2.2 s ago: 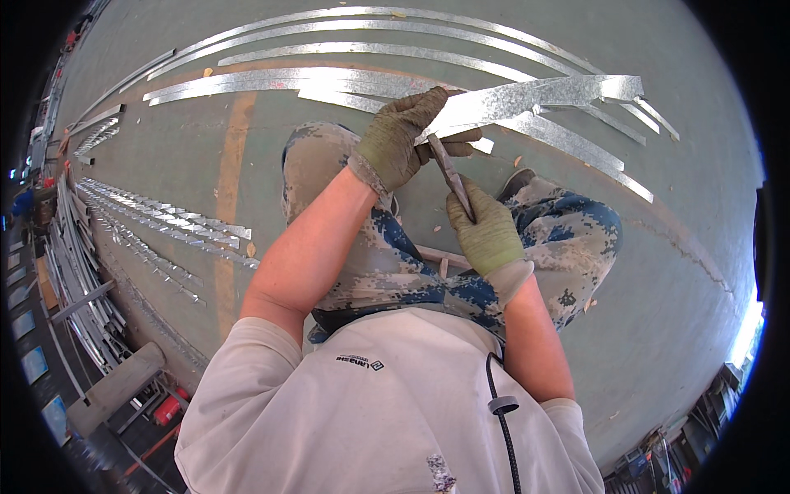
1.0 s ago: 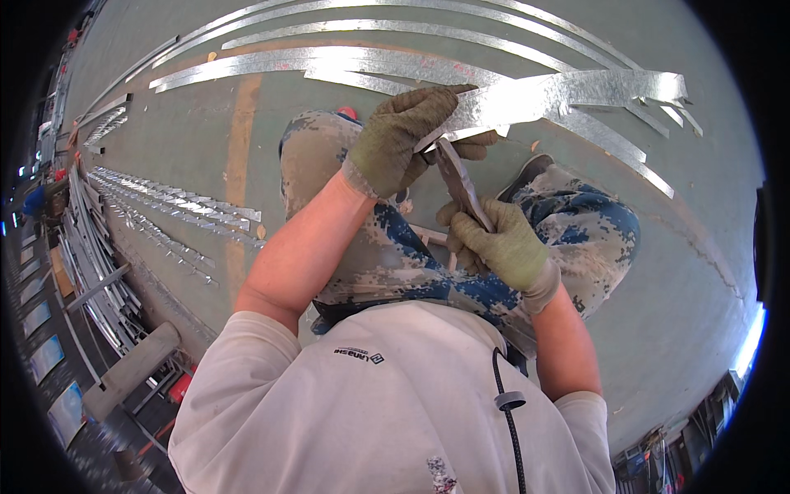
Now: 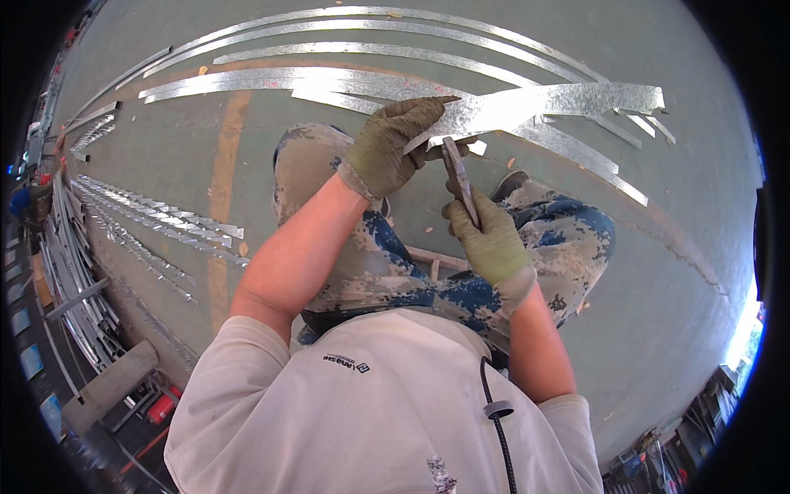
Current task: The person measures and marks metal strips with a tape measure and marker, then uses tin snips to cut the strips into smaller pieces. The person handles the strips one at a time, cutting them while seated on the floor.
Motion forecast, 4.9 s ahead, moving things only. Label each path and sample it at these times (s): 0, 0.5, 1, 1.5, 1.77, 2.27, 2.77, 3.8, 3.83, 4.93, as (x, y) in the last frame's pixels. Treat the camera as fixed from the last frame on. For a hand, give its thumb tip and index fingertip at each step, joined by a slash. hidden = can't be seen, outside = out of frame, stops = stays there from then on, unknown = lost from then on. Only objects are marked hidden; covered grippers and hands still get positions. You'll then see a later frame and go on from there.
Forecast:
short notched galvanized metal strip: (528, 104) (515, 100) (510, 89) (508, 86) (511, 94) (468, 161) (463, 185) (483, 101) (483, 98) (401, 98)
steel pliers: (459, 180) (457, 176) (456, 157) (462, 140) (462, 149) (535, 137) (491, 124) (564, 138) (566, 138) (537, 148)
left hand: (429, 100)/(453, 101) (431, 102)/(447, 104) (432, 98)/(439, 96) (450, 93)/(450, 91) (441, 98)/(442, 87) (441, 117)/(434, 118) (478, 116)/(466, 115) (539, 80)/(535, 87) (541, 75)/(534, 83) (493, 96)/(470, 93)
right hand: (452, 208)/(452, 193) (443, 206)/(442, 206) (455, 186)/(463, 181) (465, 179)/(476, 166) (466, 186)/(475, 171) (511, 161)/(513, 158) (465, 156)/(471, 149) (542, 149)/(535, 137) (543, 150)/(537, 138) (526, 170)/(528, 162)

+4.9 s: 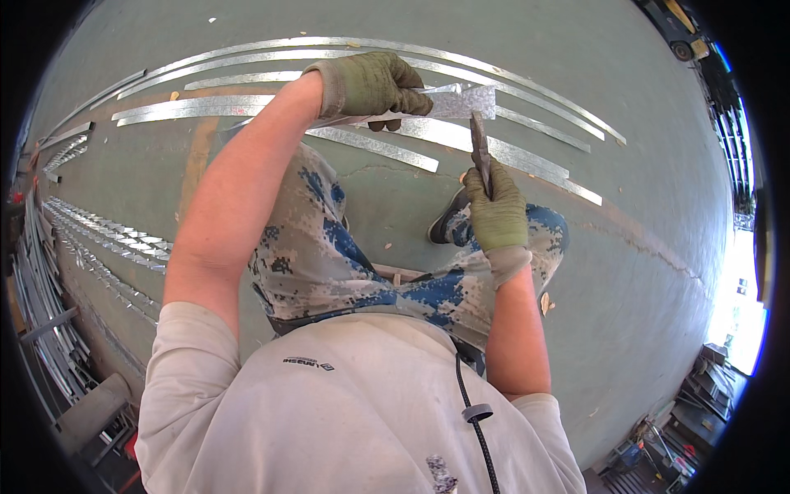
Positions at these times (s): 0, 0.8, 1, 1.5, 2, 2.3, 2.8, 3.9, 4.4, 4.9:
short notched galvanized metal strip: (358, 115) (354, 120) (349, 119) (342, 126) (338, 130) (337, 130) (338, 131) (347, 132) (336, 137) (333, 136)
steel pliers: (481, 153) (481, 166) (480, 167) (471, 177) (466, 178) (465, 179) (463, 180) (456, 199) (457, 203) (441, 195)
left hand: (437, 108)/(418, 108) (425, 113)/(416, 88) (418, 167)/(422, 154) (370, 107)/(396, 101) (371, 110)/(394, 104) (369, 111)/(392, 104) (366, 111)/(391, 103) (343, 115)/(374, 99) (365, 119)/(390, 111) (368, 117)/(392, 110)
right hand: (472, 172)/(474, 167) (471, 184)/(471, 184) (470, 184)/(470, 184) (458, 196)/(458, 188) (452, 197)/(453, 190) (452, 199)/(453, 195) (451, 200)/(452, 195) (439, 219)/(423, 226) (443, 215)/(430, 208) (426, 215)/(427, 200)

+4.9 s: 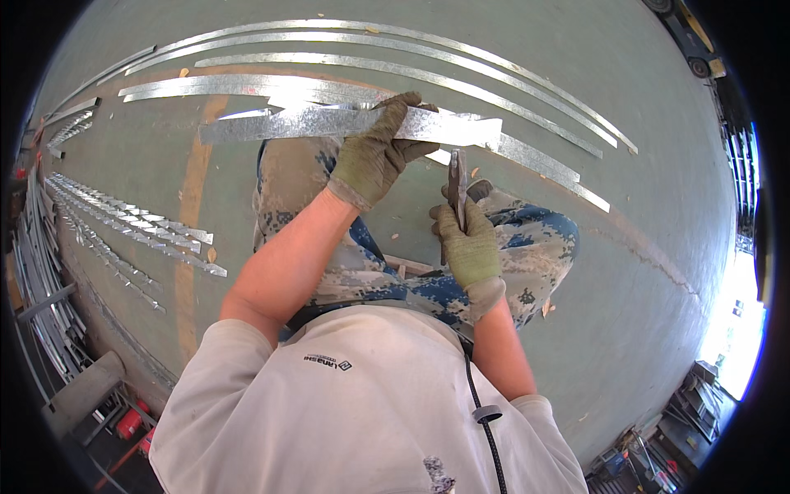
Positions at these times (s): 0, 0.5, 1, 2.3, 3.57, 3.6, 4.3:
short notched galvanized metal strip: (353, 122) (355, 122) (354, 123) (375, 122) (363, 121) (360, 122) (342, 133)
left hand: (391, 106)/(416, 100) (391, 107)/(414, 101) (390, 107)/(412, 99) (365, 108)/(397, 98) (378, 111)/(404, 104) (380, 112)/(406, 104) (393, 125)/(409, 119)
right hand: (442, 210)/(443, 195) (442, 201)/(447, 189) (443, 197)/(445, 187) (445, 218)/(427, 219) (458, 202)/(419, 203) (459, 197)/(419, 198) (446, 198)/(427, 209)

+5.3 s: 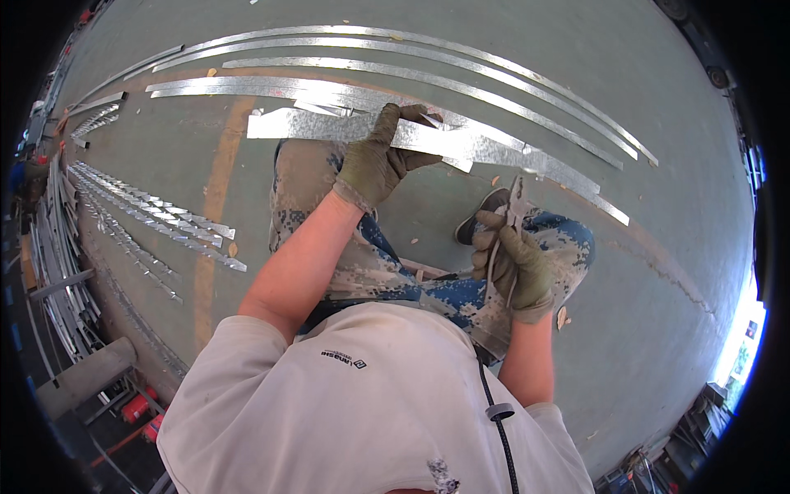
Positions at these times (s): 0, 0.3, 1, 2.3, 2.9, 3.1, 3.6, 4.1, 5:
short notched galvanized metal strip: (395, 133) (399, 130) (398, 134) (428, 132) (407, 133) (406, 132) (409, 132) (406, 132) (444, 138)
steel pliers: (512, 219) (462, 202) (459, 189) (460, 194) (472, 200) (470, 200) (455, 189) (459, 185) (460, 194)
left hand: (387, 106)/(421, 111) (388, 106)/(421, 111) (392, 105)/(429, 110) (373, 104)/(411, 98) (386, 106)/(423, 107) (382, 105)/(420, 105) (387, 104)/(422, 104) (387, 109)/(419, 102) (381, 108)/(408, 98)
right hand: (510, 226)/(486, 218) (449, 216)/(443, 207) (443, 204)/(443, 193) (454, 211)/(427, 215) (460, 209)/(446, 202) (455, 210)/(446, 201) (440, 205)/(439, 196) (447, 198)/(446, 196) (457, 210)/(431, 214)

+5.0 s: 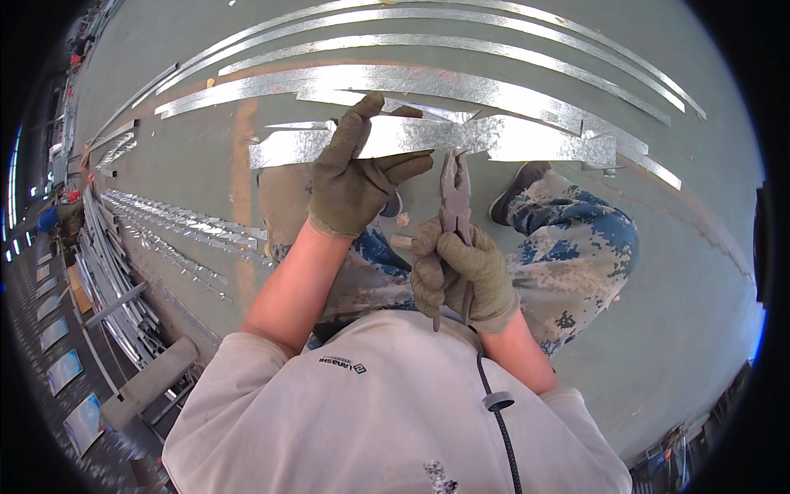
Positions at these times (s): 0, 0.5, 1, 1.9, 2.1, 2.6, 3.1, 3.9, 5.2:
short notched galvanized metal strip: (432, 136) (407, 138) (433, 129) (416, 130) (414, 134) (420, 134) (442, 127) (459, 122) (442, 121)
steel pliers: (454, 212) (488, 206) (518, 207) (450, 184) (449, 184) (441, 195) (442, 206) (464, 209) (443, 189)
left hand: (343, 118)/(376, 95) (385, 130)/(413, 100) (320, 111)/(387, 98) (327, 112)/(390, 97) (330, 113)/(392, 101) (333, 118)/(386, 102) (349, 110)/(391, 97) (338, 115)/(390, 101) (328, 118)/(378, 100)
right hand: (449, 235)/(420, 241) (494, 222)/(457, 221) (523, 223)/(485, 210) (434, 212)/(436, 202) (434, 210)/(436, 199) (423, 219)/(417, 222) (442, 221)/(414, 230) (449, 231)/(441, 214) (425, 214)/(419, 212)

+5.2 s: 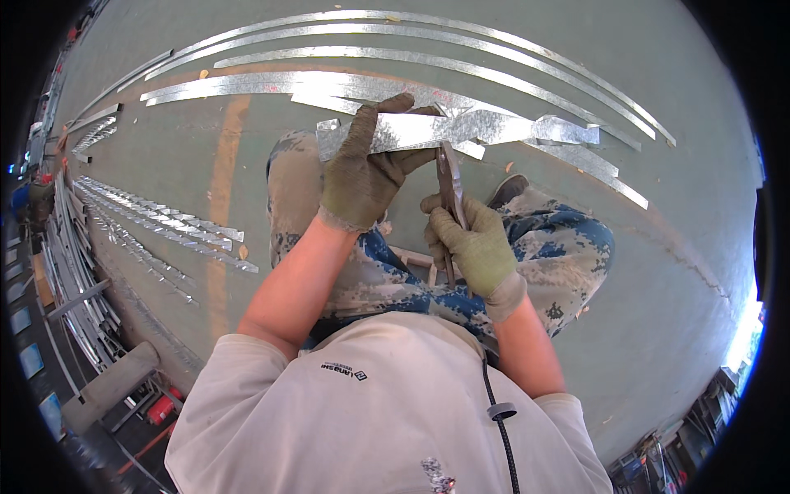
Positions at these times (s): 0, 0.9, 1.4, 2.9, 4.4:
short notched galvanized metal strip: (463, 126) (486, 119) (487, 134) stops
steel pliers: (451, 189) (472, 183) (498, 203) (502, 202) (428, 203)
left hand: (360, 109)/(407, 100) (382, 105)/(422, 97) (341, 105)/(416, 97) (370, 112)/(421, 108) (420, 154)/(431, 123)
right hand: (434, 210)/(425, 210) (472, 201)/(439, 198) (498, 222)/(468, 218) (494, 226)/(467, 217) (422, 228)/(424, 219)

